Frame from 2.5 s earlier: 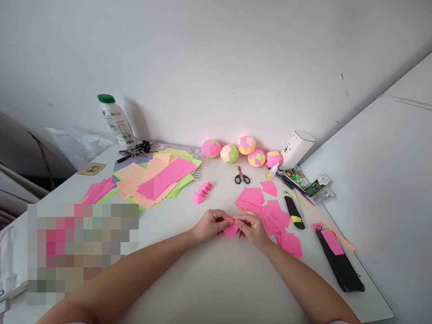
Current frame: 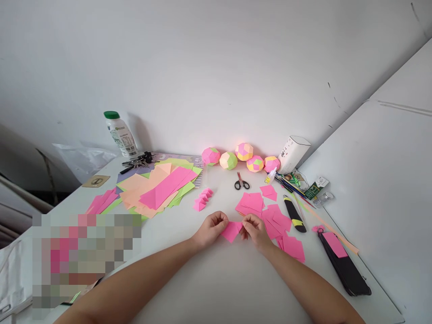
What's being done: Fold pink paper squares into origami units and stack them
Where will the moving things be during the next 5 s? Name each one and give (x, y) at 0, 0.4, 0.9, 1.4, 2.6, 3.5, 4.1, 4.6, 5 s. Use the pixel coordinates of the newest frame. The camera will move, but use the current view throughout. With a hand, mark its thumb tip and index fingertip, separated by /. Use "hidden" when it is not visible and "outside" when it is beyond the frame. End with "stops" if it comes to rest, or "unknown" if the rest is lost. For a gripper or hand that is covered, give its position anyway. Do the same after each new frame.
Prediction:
folded pink paper square: (232, 230) (233, 228) (233, 227) (232, 230) (232, 222) stops
left hand: (230, 220)/(226, 224) (230, 218)/(227, 223) (231, 221)/(230, 222) (233, 224)/(233, 221) (232, 224)/(233, 213) (229, 218)/(219, 223) (231, 220)/(231, 226) (235, 228)/(235, 230) (236, 229)/(236, 232)
right hand: (243, 222)/(244, 226) (242, 218)/(242, 223) (240, 222)/(240, 221) (241, 220)/(245, 223) (235, 228)/(238, 233) (241, 226)/(243, 225) (236, 230)/(231, 233) (237, 227)/(237, 230) (237, 227)/(237, 230)

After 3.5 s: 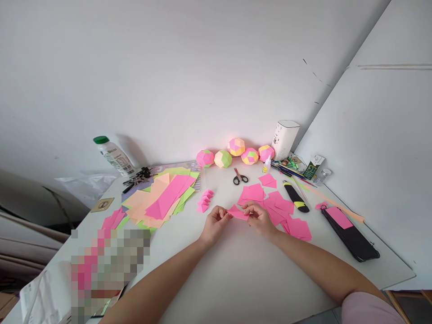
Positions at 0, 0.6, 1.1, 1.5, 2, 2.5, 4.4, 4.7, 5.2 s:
left hand: (231, 212)/(223, 218) (233, 213)/(234, 219) (238, 221)/(240, 222) (239, 221)/(240, 224) (239, 220)/(238, 225) (238, 219)/(238, 225) (240, 224)/(240, 229) (239, 220)/(237, 227) (239, 221)/(238, 227)
right hand: (244, 217)/(246, 216) (239, 222)/(235, 225) (240, 219)/(241, 222) (240, 219)/(241, 222) (240, 218)/(242, 222) (241, 216)/(243, 218) unknown

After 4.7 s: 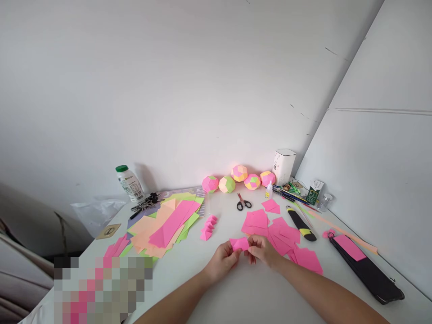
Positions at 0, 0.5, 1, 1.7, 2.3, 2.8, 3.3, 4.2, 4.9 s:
folded pink paper square: (240, 245) (240, 246) (241, 244) (240, 240) (242, 240) (244, 244) (243, 255) stops
left hand: (242, 248)/(241, 257) (242, 249)/(242, 257) (243, 251)/(242, 255) (239, 244)/(231, 246) (239, 243)/(242, 241) (241, 246)/(241, 250) (242, 252)/(233, 255) (241, 254)/(236, 255) (241, 254)/(246, 246)
right hand: (249, 250)/(248, 251) (245, 248)/(246, 249) (244, 248)/(245, 252) (245, 247)/(249, 249) (248, 247)/(244, 229) (244, 245)/(245, 248) (242, 249)/(253, 255) (242, 248)/(250, 253) (242, 248)/(249, 256)

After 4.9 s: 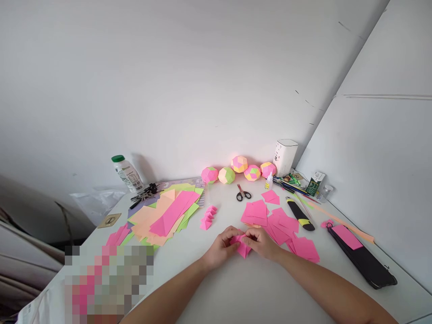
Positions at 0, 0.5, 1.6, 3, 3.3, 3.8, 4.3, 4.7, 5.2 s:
left hand: (240, 243)/(245, 235) (240, 242)/(244, 232) (240, 238)/(245, 237) (241, 238)/(239, 235) (241, 236)/(239, 238) (239, 236)/(237, 240) (235, 235)/(233, 238) (233, 232)/(231, 235) (241, 240)/(239, 243)
right hand: (242, 238)/(248, 244) (242, 238)/(245, 244) (243, 235)/(243, 236) (243, 237)/(239, 237) (243, 237)/(240, 239) (242, 238)/(240, 240) (242, 238)/(240, 241) (243, 237)/(241, 240) (242, 241)/(242, 243)

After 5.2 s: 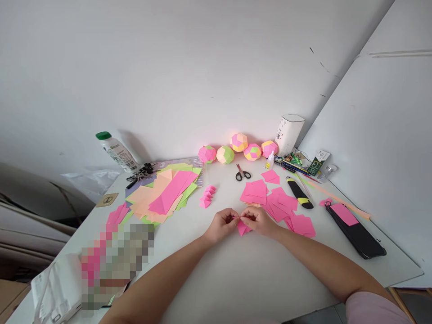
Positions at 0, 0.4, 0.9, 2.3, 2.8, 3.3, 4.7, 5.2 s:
folded pink paper square: (242, 226) (241, 224) (239, 222) (238, 218) stops
left hand: (241, 218)/(238, 221) (239, 218)/(236, 220) (235, 214)/(232, 217) (235, 210)/(228, 210) (236, 214)/(235, 213) (237, 214)/(239, 209) stops
right hand: (242, 219)/(242, 221) (245, 220)/(247, 221) (244, 216)/(245, 215) (243, 215)/(244, 217) (242, 216)/(241, 206) (241, 217)/(242, 213) (243, 215)/(247, 218) (244, 213)/(247, 216)

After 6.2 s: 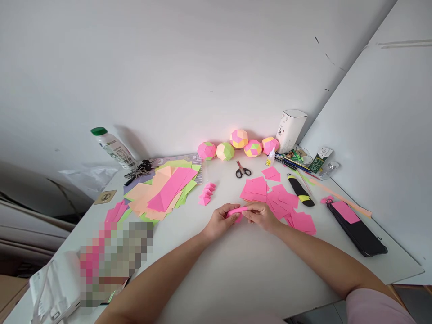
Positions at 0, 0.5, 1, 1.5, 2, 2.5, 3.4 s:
right hand: (243, 212)/(244, 217) (243, 213)/(242, 208) (244, 212)/(242, 210) (245, 212)/(243, 212) stops

